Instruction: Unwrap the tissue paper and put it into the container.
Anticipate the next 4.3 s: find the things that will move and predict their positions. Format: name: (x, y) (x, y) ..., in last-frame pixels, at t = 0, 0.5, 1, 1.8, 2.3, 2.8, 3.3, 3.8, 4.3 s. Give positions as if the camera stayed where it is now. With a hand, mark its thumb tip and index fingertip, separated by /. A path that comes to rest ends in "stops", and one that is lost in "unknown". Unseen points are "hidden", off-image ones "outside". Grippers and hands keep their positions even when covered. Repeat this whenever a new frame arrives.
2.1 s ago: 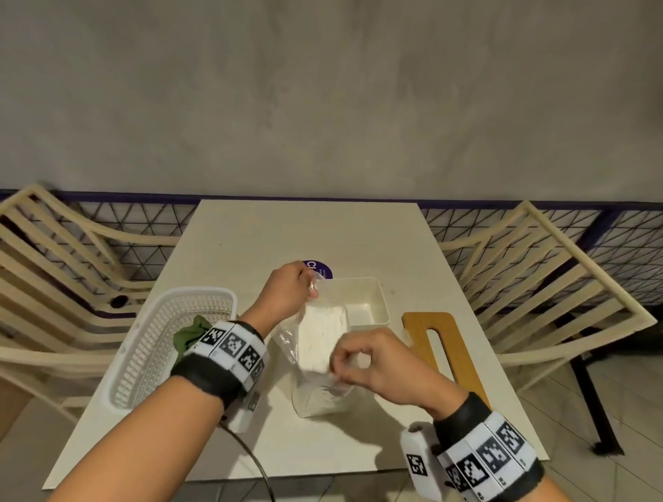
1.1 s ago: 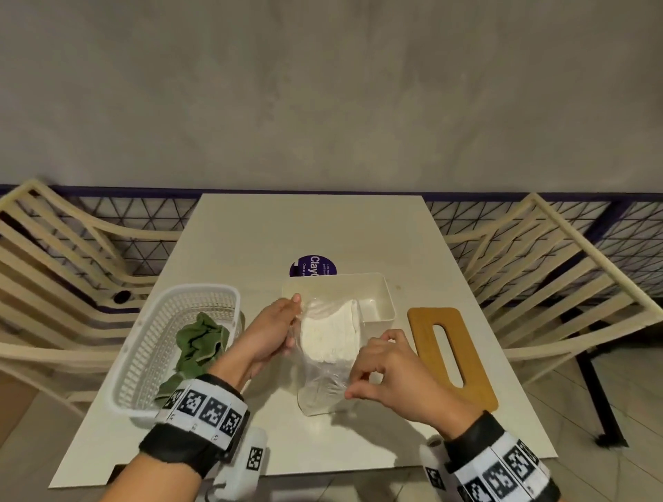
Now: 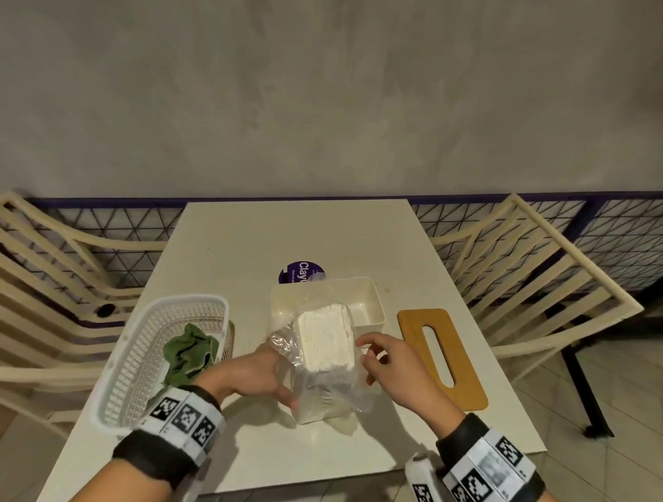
stack of white tissue paper: (326, 357) (376, 364) (361, 376) (334, 398) (338, 397) (346, 393) (350, 393) (367, 393) (448, 377)
clear plastic wrapper: (325, 381) (377, 371) (363, 384) (337, 405) (334, 404) (334, 400) (333, 402) (331, 407) (339, 408)
left hand: (298, 403)/(298, 372) (398, 407)/(376, 316) (387, 416)/(401, 348) (363, 441)/(362, 361) (337, 447)/(349, 361) (332, 436)/(341, 356) (332, 438)/(339, 355) (332, 440)/(337, 352) (333, 430)/(350, 358)
right hand: (362, 352)/(351, 340) (411, 343)/(406, 357) (405, 364)/(401, 370) (371, 388)/(368, 391) (382, 389)/(377, 391) (395, 355)/(383, 378) (388, 384)/(384, 384) (390, 381)/(391, 382) (492, 369)/(475, 358)

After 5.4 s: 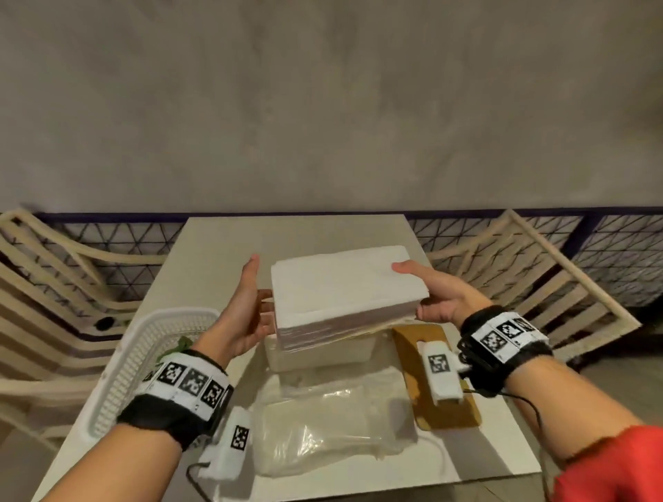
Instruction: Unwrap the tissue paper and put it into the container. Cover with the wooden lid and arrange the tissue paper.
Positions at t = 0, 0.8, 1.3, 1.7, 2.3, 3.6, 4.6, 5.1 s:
stack of white tissue paper: (347, 296) (324, 304) (322, 313) (323, 315) (317, 313) stops
wooden lid with slot: (435, 377) (435, 377) (435, 377) (435, 377) (434, 371) (315, 312) stops
left hand: (258, 253)/(290, 293) (287, 294)/(276, 302) (280, 319)/(277, 314) (282, 320)/(290, 305) (287, 321)/(288, 310) (268, 313)/(254, 310) (272, 322)/(264, 306) (281, 351)/(280, 301)
right hand: (389, 275)/(384, 277) (355, 289)/(365, 299) (351, 305)/(369, 300) (358, 315)/(352, 305) (436, 351)/(453, 343) (355, 317)/(367, 318) (366, 320)/(369, 300) (361, 328)/(355, 299)

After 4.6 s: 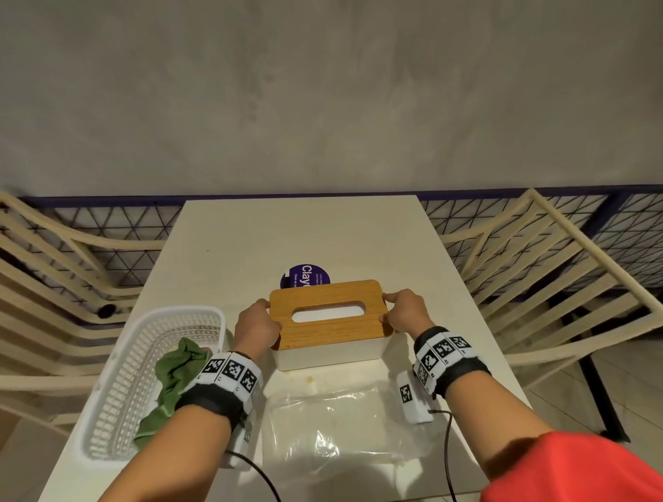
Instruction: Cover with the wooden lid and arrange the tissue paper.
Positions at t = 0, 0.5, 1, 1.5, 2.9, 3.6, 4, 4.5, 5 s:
stack of white tissue paper: (328, 313) (328, 313) (328, 313) (298, 314) (330, 304) (322, 303) (325, 306) (328, 301) (326, 295)
left hand: (278, 321)/(270, 303) (290, 352)/(286, 296) (310, 332)/(285, 294) (305, 331)/(283, 292) (333, 303)/(313, 298) (291, 304)/(291, 305) (290, 308)/(292, 308) (282, 289)/(291, 291) (277, 290)/(284, 300)
right hand: (381, 318)/(383, 295) (375, 326)/(368, 293) (359, 307)/(359, 300) (307, 310)/(316, 305) (337, 283)/(337, 292) (344, 307)/(351, 289) (360, 304)/(362, 299) (372, 293)/(364, 292) (369, 277)/(365, 287)

